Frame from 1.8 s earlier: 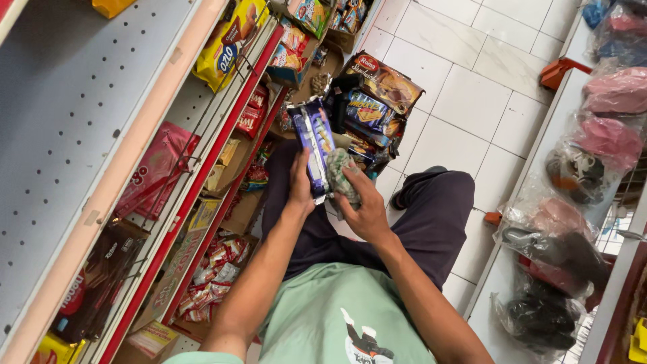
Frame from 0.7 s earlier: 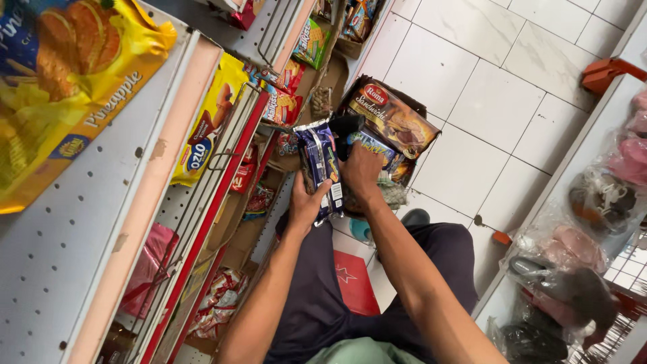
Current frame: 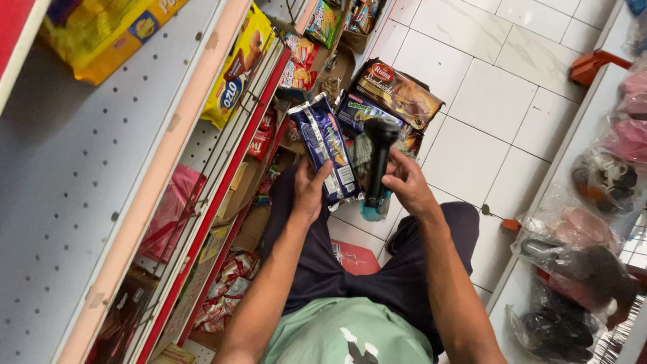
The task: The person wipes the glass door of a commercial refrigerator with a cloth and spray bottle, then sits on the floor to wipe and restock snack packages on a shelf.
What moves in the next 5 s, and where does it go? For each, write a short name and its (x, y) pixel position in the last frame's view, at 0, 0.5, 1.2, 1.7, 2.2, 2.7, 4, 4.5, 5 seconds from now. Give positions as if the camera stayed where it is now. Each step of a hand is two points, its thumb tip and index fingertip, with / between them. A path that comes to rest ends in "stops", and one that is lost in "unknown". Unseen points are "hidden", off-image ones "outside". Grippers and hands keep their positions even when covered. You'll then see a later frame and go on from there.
blue Combo cracker pack: (325, 149) (294, 196) (285, 219) (263, 270) outside outside hidden hidden hidden
black handheld barcode scanner: (379, 152) (368, 204) (366, 226) (310, 188) (292, 201) (215, 215) outside (14, 361) outside
left hand: (330, 163)/(326, 148) (316, 203)/(307, 183) (308, 215)/(287, 189) (269, 253)/(208, 233) outside outside unknown
right hand: (383, 181)/(379, 151) (352, 209)/(351, 199) (349, 228)/(349, 217) (294, 221)/(296, 182) (274, 223)/(271, 190) (178, 257)/(179, 209) unknown

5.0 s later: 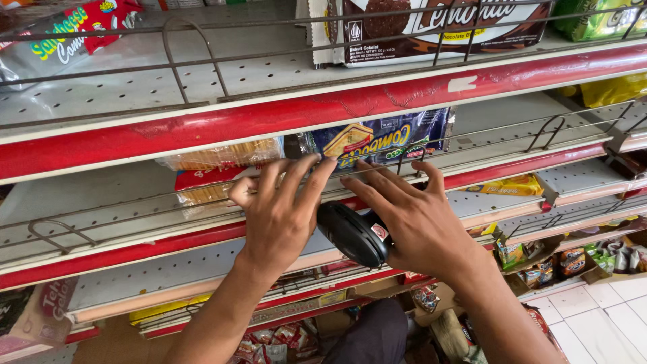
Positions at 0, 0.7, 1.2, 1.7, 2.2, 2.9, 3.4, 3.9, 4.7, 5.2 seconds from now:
blue Combo cracker pack: (511, 343) (511, 343) (511, 343) (511, 343) (511, 343) (499, 344) (502, 346) (501, 303) (459, 348) (459, 356)
green checked cloth: outside outside outside outside (501, 360) (523, 352) (523, 352) (523, 352) (503, 362) (511, 341)
black handheld barcode scanner: (354, 234) (415, 206) (445, 235) outside outside outside outside outside (511, 363) (511, 363)
left hand: (322, 179)/(331, 158) (368, 193)/(378, 141) (407, 209)/(416, 175) outside/(477, 357) (472, 355)/(474, 345) (484, 340)/(471, 346) (475, 336)/(471, 340) (474, 303)/(469, 303) (449, 333)/(452, 340) (439, 345)/(449, 348)
right hand: (379, 239)/(352, 179) (429, 229)/(424, 175) (433, 244)/(446, 199) outside outside outside outside outside outside outside

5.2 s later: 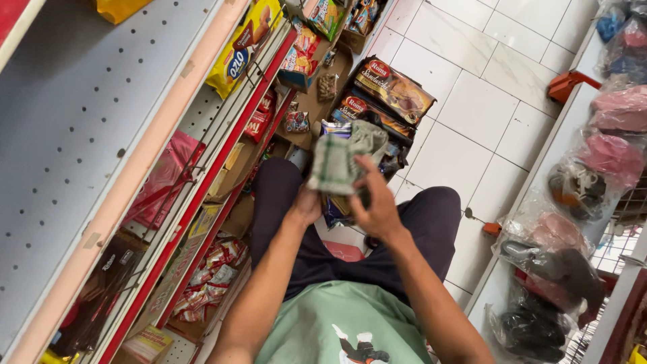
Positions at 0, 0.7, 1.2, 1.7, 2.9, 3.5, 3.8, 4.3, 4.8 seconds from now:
blue Combo cracker pack: (336, 172) (301, 165) (308, 145) (311, 173) (297, 177) (299, 177) (320, 156) (339, 139) (331, 139)
green checked cloth: (344, 160) (312, 197) (304, 178) (324, 177) (362, 194) (358, 188) (363, 144) (372, 139) (372, 139)
black handheld barcode scanner: (382, 126) (382, 126) (382, 126) (382, 126) (382, 126) (382, 126) (382, 126) (375, 124) (390, 144)
left hand: (321, 169)/(331, 160) (283, 177)/(298, 164) (296, 172)/(319, 162) (304, 169)/(301, 147) (314, 200)/(308, 172) (301, 186)/(299, 162) (323, 169)/(322, 153) (341, 156)/(338, 147) (337, 154)/(337, 142)
right hand: (351, 195)/(358, 177) (344, 205)/(337, 188) (303, 215)/(306, 184) (339, 178)/(344, 150) (375, 180)/(385, 175) (366, 173)/(369, 159) (358, 159)/(363, 150) (381, 141)/(391, 123) (384, 162)/(395, 147)

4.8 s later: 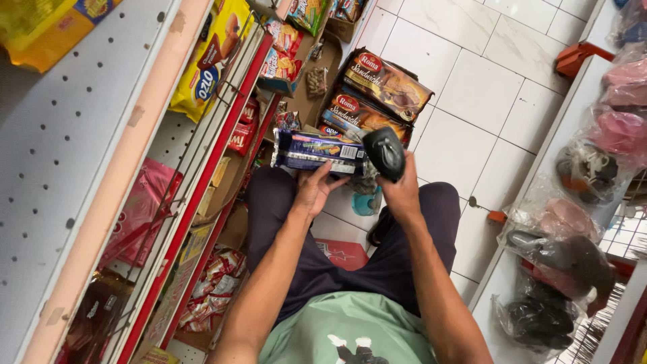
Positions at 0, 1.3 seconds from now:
black handheld barcode scanner: (384, 154) (369, 134)
right hand: (379, 172)/(390, 155) (363, 145)/(380, 132)

